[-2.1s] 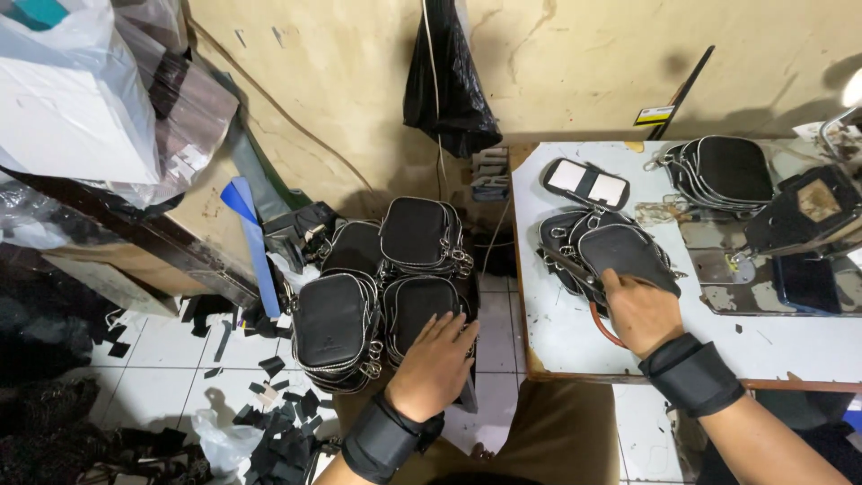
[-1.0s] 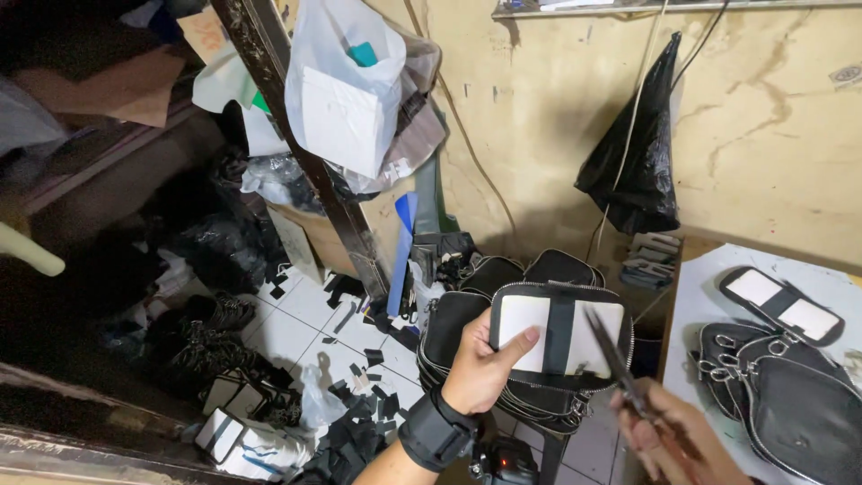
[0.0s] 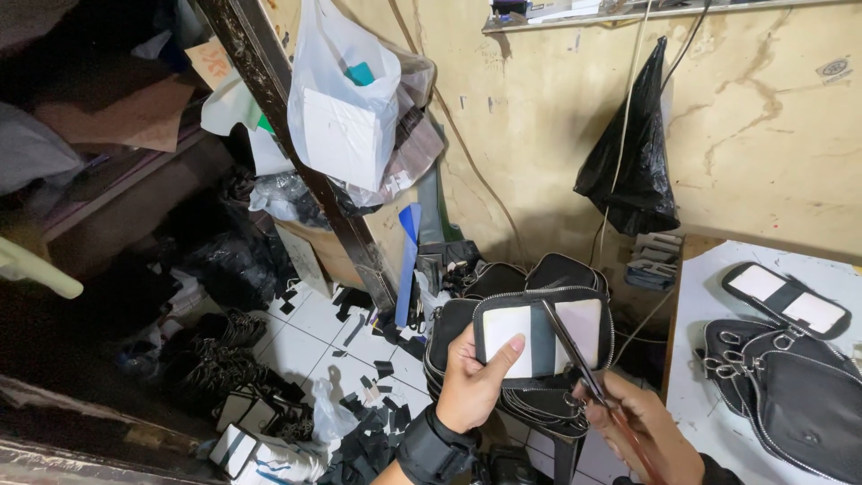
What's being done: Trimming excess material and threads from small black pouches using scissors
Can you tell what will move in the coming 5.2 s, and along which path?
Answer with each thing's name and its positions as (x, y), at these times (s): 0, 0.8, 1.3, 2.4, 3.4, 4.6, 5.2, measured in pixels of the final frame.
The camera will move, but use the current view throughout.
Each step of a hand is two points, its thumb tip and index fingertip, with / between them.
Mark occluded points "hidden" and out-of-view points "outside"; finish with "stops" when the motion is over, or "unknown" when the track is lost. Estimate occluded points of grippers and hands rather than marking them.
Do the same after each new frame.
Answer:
red-handled scissors: (595, 388) (599, 387) (581, 385) (591, 398) (581, 427) (632, 356) (579, 409)
black zippered pouch: (543, 337) (533, 335) (528, 332) (529, 336) (496, 301) (546, 349) (499, 291)
left hand: (520, 338)/(519, 319) (512, 339)/(511, 315) (504, 336)/(503, 315) (507, 341)/(506, 318) (474, 310)/(465, 287) (525, 371)/(522, 347) (467, 316)/(474, 299)
right hand: (589, 401)/(570, 397) (583, 405)/(573, 391) (580, 397)/(550, 397) (571, 407)/(560, 400) (571, 442)/(559, 439) (596, 363)/(601, 368) (583, 423)/(552, 428)

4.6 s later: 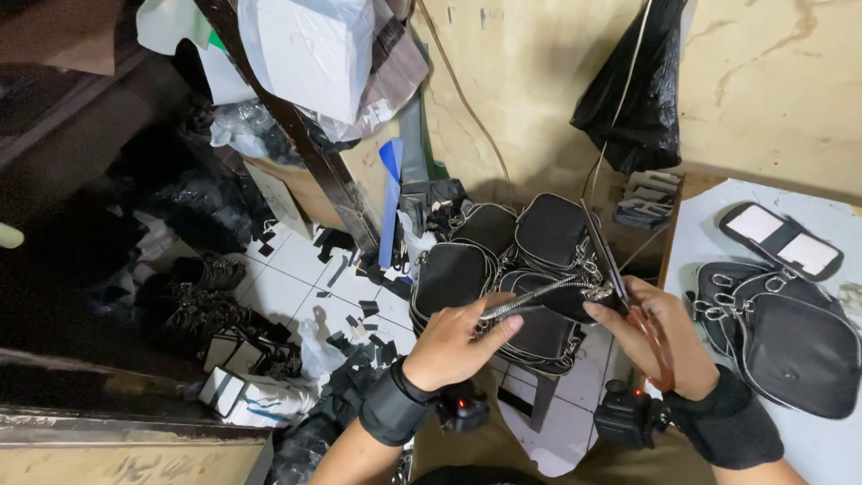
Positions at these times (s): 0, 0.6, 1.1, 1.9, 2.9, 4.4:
red-handled scissors: (628, 302) (571, 356) (563, 362) (683, 348) (840, 402) (729, 332)
black zippered pouch: (539, 296) (490, 237) (493, 239) (533, 295) (534, 318) (534, 318)
black zippered pouch: (800, 350) (800, 350) (800, 350) (800, 350) (800, 350) (642, 369)
left hand: (517, 321)/(514, 294) (456, 263)/(463, 245) (459, 271)/(466, 246) (519, 304)/(520, 293) (756, 384)/(734, 387) (598, 324)/(608, 298)
right hand: (590, 309)/(594, 313) (575, 370)/(542, 374) (564, 365)/(531, 373) (672, 365)/(650, 360) (816, 393)/(835, 400) (694, 335)/(698, 314)

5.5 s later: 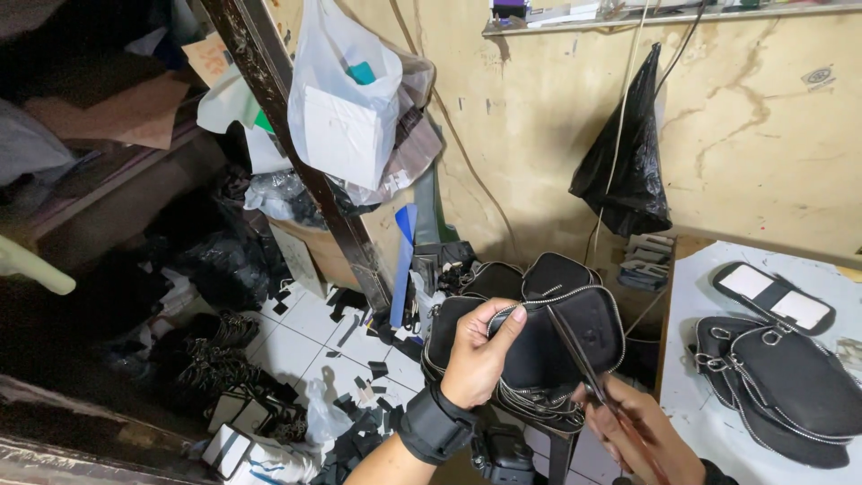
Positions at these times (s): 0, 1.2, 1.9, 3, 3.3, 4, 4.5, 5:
red-handled scissors: (598, 391) (685, 346) (601, 402) (588, 407) (587, 408) (721, 402) (771, 389) (737, 389)
black zippered pouch: (555, 338) (580, 339) (513, 287) (506, 291) (509, 295) (546, 356) (537, 367) (537, 367)
left hand: (524, 311)/(529, 314) (552, 436)/(549, 328) (488, 302)/(495, 279) (475, 305)/(477, 279) (481, 304)/(485, 280) (549, 378)/(570, 358) (536, 418)/(551, 362) (530, 414)/(542, 367)
right hand: (590, 399)/(572, 402) (639, 350)/(655, 348) (599, 419)/(575, 416) (583, 415)/(560, 421) (570, 435)/(574, 419) (707, 418)/(691, 405) (775, 414)/(778, 388) (777, 407)/(765, 393)

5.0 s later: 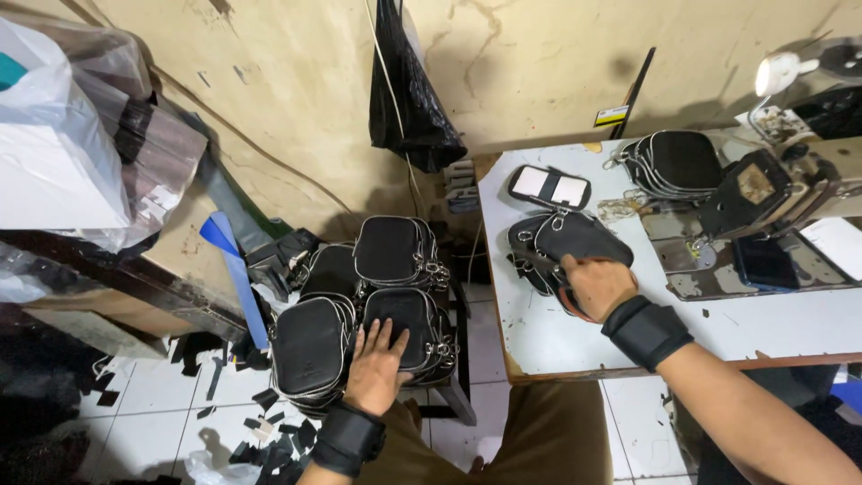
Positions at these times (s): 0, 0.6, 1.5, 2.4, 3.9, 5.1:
red-handled scissors: (555, 273) (559, 267) (524, 265) (444, 376) (440, 388) (472, 304)
black zippered pouch: (585, 242) (585, 242) (444, 293) (331, 280) (328, 295) (407, 339)
left hand: (413, 379)/(407, 330) (444, 364)/(442, 326) (399, 311)/(403, 292) (267, 320)/(267, 291) (276, 339)/(277, 308) (308, 352)/(368, 314)
right hand: (583, 275)/(573, 268) (588, 274)/(575, 264) (500, 290)/(511, 246) (442, 388)/(434, 401) (438, 396)/(427, 412) (445, 325)/(457, 313)

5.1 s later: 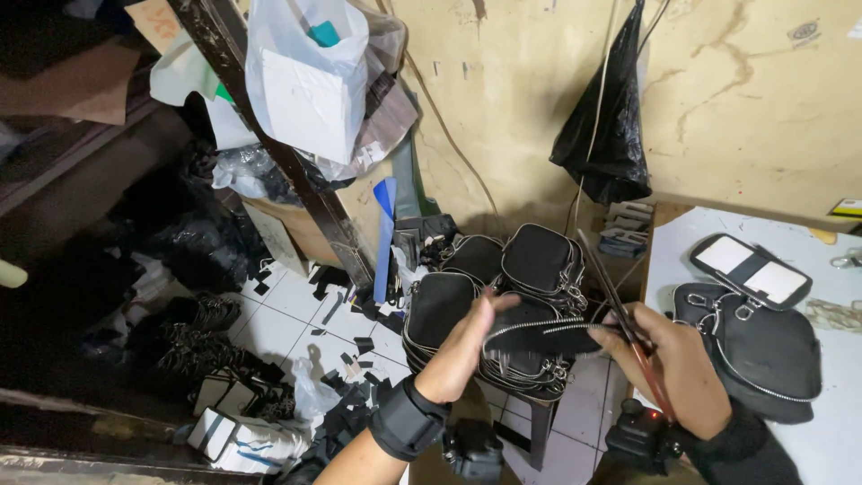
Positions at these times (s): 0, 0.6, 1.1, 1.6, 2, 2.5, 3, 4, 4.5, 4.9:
red-handled scissors: (629, 330) (589, 367) (578, 368) (641, 353) (726, 359) (725, 358) (735, 348) (824, 329) (637, 422) (687, 355)
black zippered pouch: (541, 337) (537, 319) (539, 324) (528, 317) (522, 320) (513, 325) stops
black zippered pouch: (768, 349) (768, 349) (768, 349) (768, 349) (768, 349) (768, 349) (764, 334) (743, 406) (639, 334) (580, 306)
left hand: (480, 303)/(523, 298) (511, 307)/(515, 302) (515, 310)/(521, 297) (509, 301)/(509, 297) (500, 330)/(493, 318) (496, 344)/(478, 337) (515, 361)/(509, 339) (712, 444)/(711, 423) (587, 345)/(601, 293) (552, 311)/(553, 289)
right hand: (594, 338)/(608, 333) (588, 375)/(561, 383) (568, 370)/(550, 381) (622, 359)/(616, 361) (698, 369)/(716, 362) (722, 361)/(733, 351) (747, 364)/(742, 354) (831, 355)/(837, 310) (658, 410)/(636, 398) (660, 367)/(673, 347)

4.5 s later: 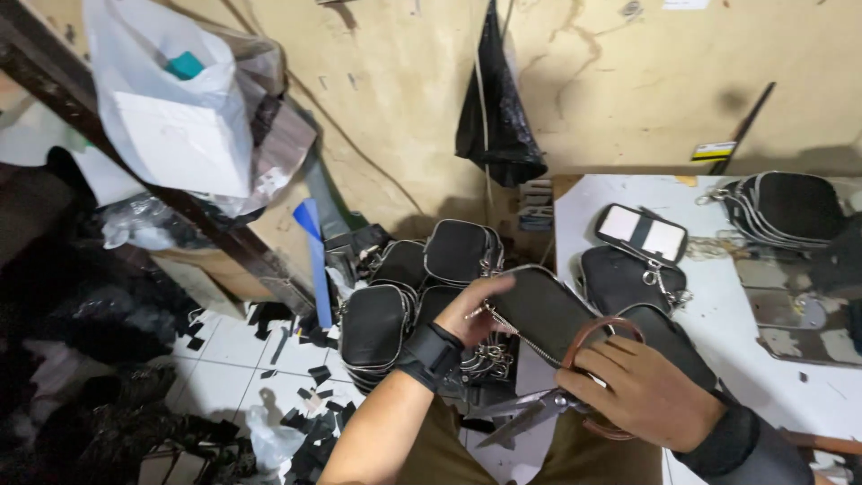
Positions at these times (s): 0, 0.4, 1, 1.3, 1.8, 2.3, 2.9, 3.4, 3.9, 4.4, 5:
red-handled scissors: (563, 397) (596, 322) (512, 352) (512, 353) (503, 352) (522, 346) (560, 296) (504, 365) (494, 373) (496, 372) (545, 353)
black zippered pouch: (545, 315) (481, 304) (445, 318) (444, 319) (438, 321) (434, 319) (467, 325) (373, 282) (382, 287) (385, 290) (417, 306)
left hand: (514, 332)/(515, 280) (468, 311)/(466, 289) (439, 322)/(437, 296) (438, 324)/(439, 301) (435, 328)/(436, 304) (429, 325)/(428, 301) (462, 399)/(450, 309) (379, 301)/(378, 275) (387, 312)/(389, 287) (392, 318)/(393, 295) (419, 316)/(415, 288)
right hand: (579, 381)/(558, 375) (576, 339)/(584, 318) (506, 360)/(493, 372) (500, 366)/(493, 370) (500, 363)/(486, 377) (515, 355)/(503, 355) (536, 309)/(537, 295) (505, 377)/(488, 385) (495, 377)/(476, 393) (499, 376)/(474, 386) (536, 371)/(527, 363)

